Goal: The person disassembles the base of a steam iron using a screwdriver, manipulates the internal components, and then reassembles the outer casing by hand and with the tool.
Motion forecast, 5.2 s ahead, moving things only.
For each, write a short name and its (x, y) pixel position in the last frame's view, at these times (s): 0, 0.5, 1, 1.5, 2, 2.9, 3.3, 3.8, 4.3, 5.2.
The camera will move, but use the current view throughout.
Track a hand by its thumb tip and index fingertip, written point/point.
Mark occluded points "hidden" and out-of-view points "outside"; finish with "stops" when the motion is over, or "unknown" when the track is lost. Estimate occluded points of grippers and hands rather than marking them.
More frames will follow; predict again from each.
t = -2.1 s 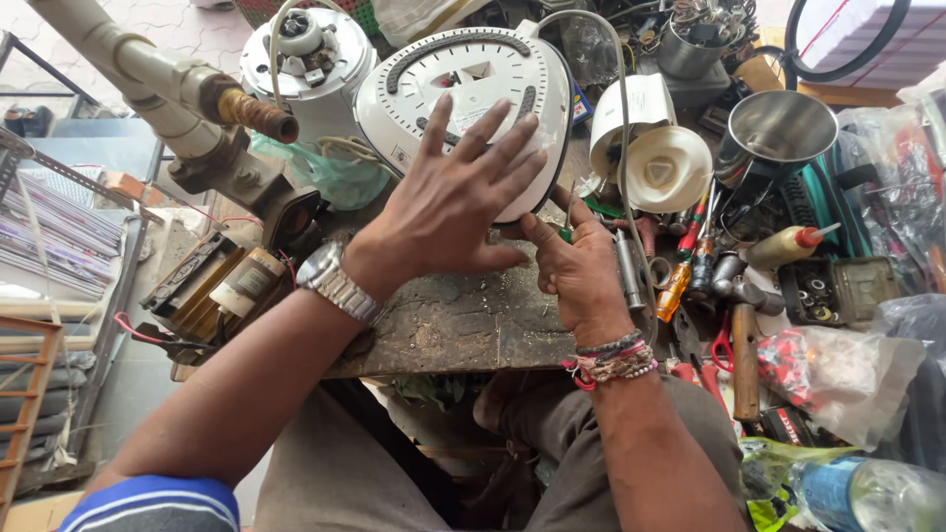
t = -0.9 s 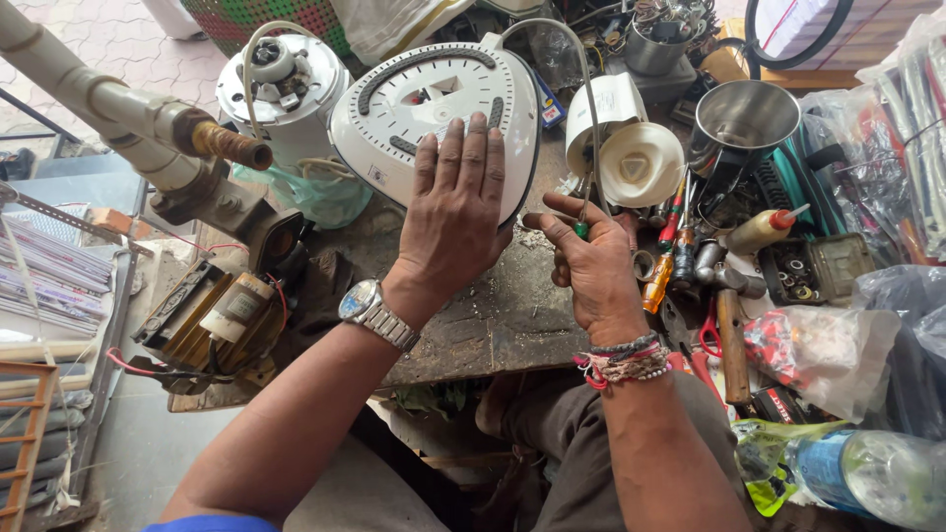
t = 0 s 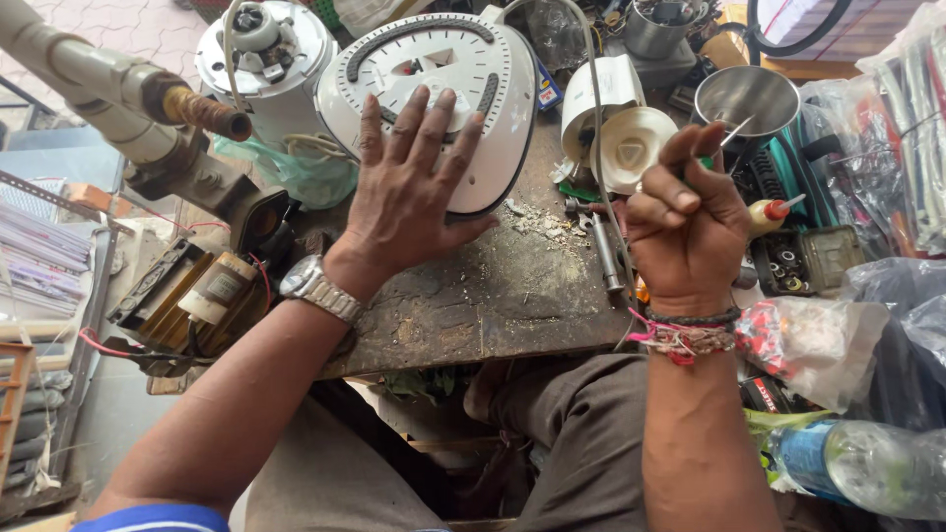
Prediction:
white triangular appliance with vented base: (432, 106) (416, 107) (420, 115) (419, 111) (422, 109) (424, 115) (420, 114) (417, 112) (429, 112) (444, 130)
green-handled screwdriver: (701, 157) (566, 216) (537, 234) (530, 226) (531, 225) (535, 226) (534, 214) (615, 179) (585, 192) (593, 153)
left hand: (493, 223)/(476, 119) (483, 222)/(475, 107) (474, 228)/(465, 118) (474, 234)/(468, 114) (467, 222)/(478, 139) (461, 231)/(478, 160) (463, 227)/(476, 153) (463, 232)/(472, 161) (505, 185)/(516, 122) (365, 161)/(328, 135)
right hand: (692, 174)/(695, 143) (567, 197)/(563, 166) (512, 233)/(514, 211) (503, 225)/(502, 207) (505, 230)/(502, 207) (510, 227)/(509, 206) (514, 216)/(519, 194) (606, 166)/(602, 159) (555, 188)/(558, 175) (557, 145)/(589, 110)

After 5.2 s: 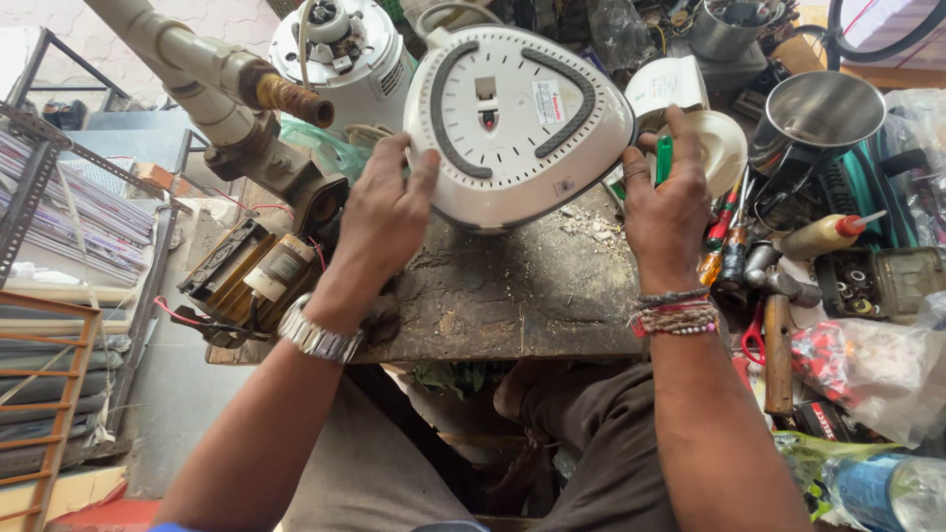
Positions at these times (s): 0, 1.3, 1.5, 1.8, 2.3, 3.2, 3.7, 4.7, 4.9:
white triangular appliance with vented base: (514, 127) (512, 129) (511, 128) (517, 128) (517, 120) (514, 119) (509, 108) (511, 115) (509, 116)
green-handled screwdriver: (664, 158) (579, 188) (569, 213) (595, 227) (594, 217) (595, 211) (590, 210) (597, 201) (727, 157)
left hand: (437, 154)/(400, 128) (498, 252)/(497, 140) (502, 250)/(492, 133) (502, 246)/(495, 136) (531, 232)/(535, 147) (545, 225)/(556, 123) (540, 216)/(551, 121) (538, 214)/(551, 134) (541, 215)/(549, 139)
right hand: (627, 148)/(664, 113) (549, 197)/(556, 190) (545, 212)/(547, 199) (601, 222)/(595, 212) (601, 214)/(593, 202) (599, 210)/(596, 197) (600, 211)/(595, 196) (579, 199)/(585, 185) (706, 156)/(707, 148)

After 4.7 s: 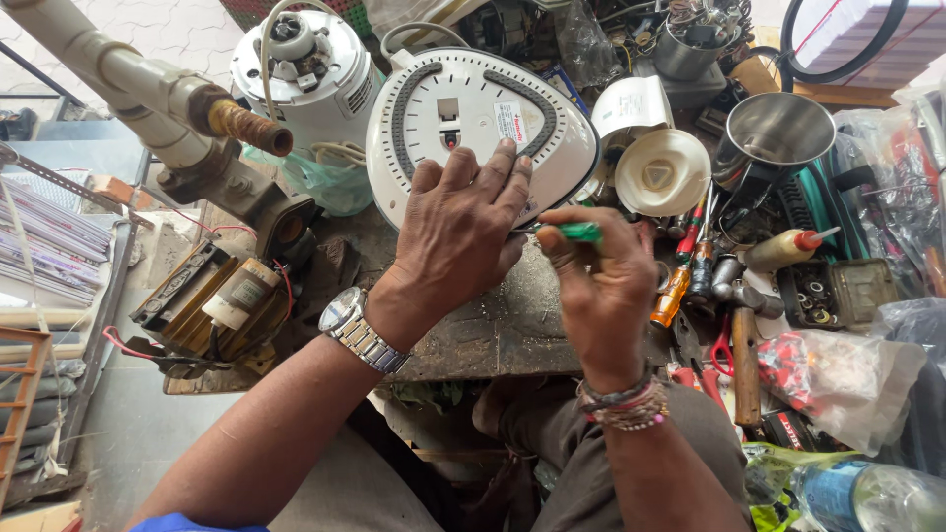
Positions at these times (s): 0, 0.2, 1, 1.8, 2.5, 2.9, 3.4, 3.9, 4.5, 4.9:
green-handled screwdriver: (569, 231) (696, 190) (643, 72) (523, 164) (496, 168) (505, 166) (498, 166) stops
left hand: (510, 240)/(521, 160) (514, 241)/(518, 165) (494, 237)/(514, 175) (482, 242)/(501, 181) (482, 243)/(493, 188) (482, 242)/(501, 178) (481, 242)/(495, 182) (483, 245)/(503, 171) (479, 242)/(494, 182) (480, 241)/(495, 184)
right hand: (550, 230)/(557, 215) (675, 189)/(676, 179) (629, 92)/(648, 47) (504, 175)/(509, 129) (474, 175)/(478, 120) (480, 178)/(484, 119) (480, 168)/(460, 124) (495, 175)/(460, 118) (482, 178)/(446, 142) (479, 176)/(443, 128)

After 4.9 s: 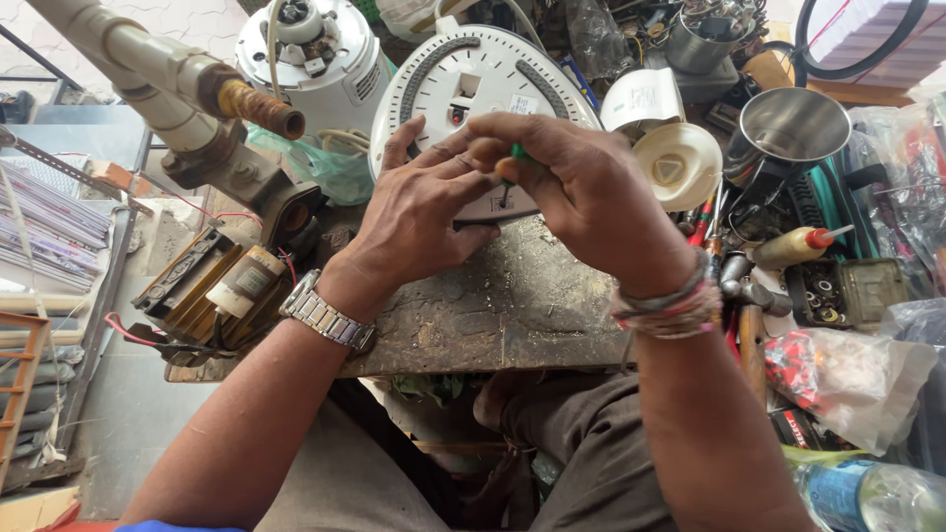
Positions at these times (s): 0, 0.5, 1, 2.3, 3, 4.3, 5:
green-handled screwdriver: (514, 160) (508, 166) (513, 162) (511, 166) (514, 169) (520, 162) (646, 166)
left hand: (491, 233)/(509, 175) (496, 232)/(516, 172) (491, 229)/(516, 167) (490, 231)/(514, 171) (492, 233)/(513, 166) (493, 232)/(517, 168) (419, 168)/(458, 147)
right hand: (498, 165)/(466, 114) (497, 170)/(475, 113) (515, 168)/(485, 118) (519, 168)/(485, 122) (507, 167)/(478, 118) (531, 155)/(504, 123) (608, 161)/(634, 123)

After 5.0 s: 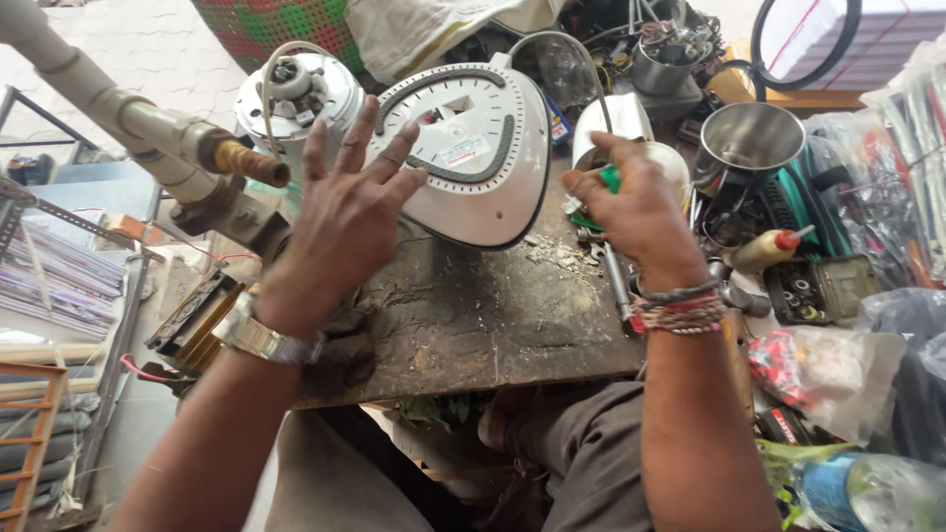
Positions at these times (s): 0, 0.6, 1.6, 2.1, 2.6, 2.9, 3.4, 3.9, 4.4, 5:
white triangular appliance with vented base: (461, 151) (451, 149) (436, 154) (435, 127) (436, 106) (435, 106) (434, 101) (434, 103) (436, 101) (448, 102)
green-handled screwdriver: (609, 179) (593, 193) (572, 207) (583, 162) (540, 154) (521, 159) (524, 167) (525, 164) (520, 163) (653, 148)
left hand: (397, 196)/(432, 175) (501, 237)/(493, 159) (491, 253)/(449, 151) (480, 230)/(442, 127) (477, 187)/(439, 74) (473, 186)/(437, 70) (474, 178)/(436, 56) (470, 170)/(440, 58) (464, 167)/(437, 58) (471, 172)/(445, 64)
right hand: (572, 177)/(595, 141) (556, 195)/(570, 173) (546, 212)/(555, 196) (554, 175)/(559, 168) (529, 164)/(533, 139) (506, 166)/(512, 146) (539, 173)/(535, 154) (542, 168)/(533, 150) (537, 168)/(526, 148) (635, 132)/(629, 130)

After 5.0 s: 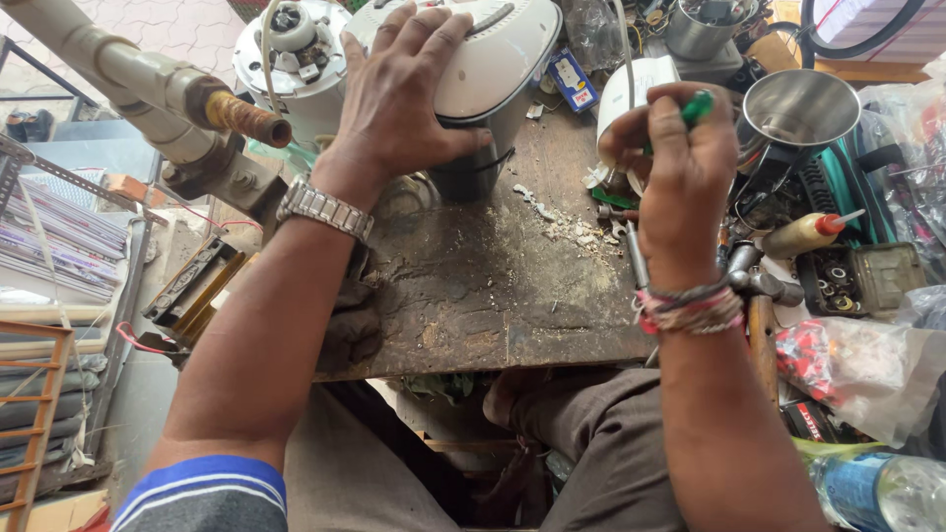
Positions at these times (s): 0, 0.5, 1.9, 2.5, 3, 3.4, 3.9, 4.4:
white triangular appliance with vented base: (458, 62) (455, 118) (466, 169) (437, 125) stops
green-handled screwdriver: (683, 118) (553, 175) (602, 146) (533, 151) (520, 148) (504, 157) stops
left hand: (480, 142)/(456, 18) (490, 242)/(471, 137) (487, 222)/(416, 167) (528, 244)/(501, 146) (510, 221)/(495, 132) (518, 216)/(465, 119) (510, 220)/(469, 128) (509, 227)/(468, 127)
right hand: (664, 99)/(657, 97) (524, 166)/(554, 143) (562, 137)/(589, 114) (508, 165)/(522, 136) (495, 157)/(514, 131) (472, 170)/(498, 151) (478, 178)/(488, 152) (486, 170)/(498, 152)

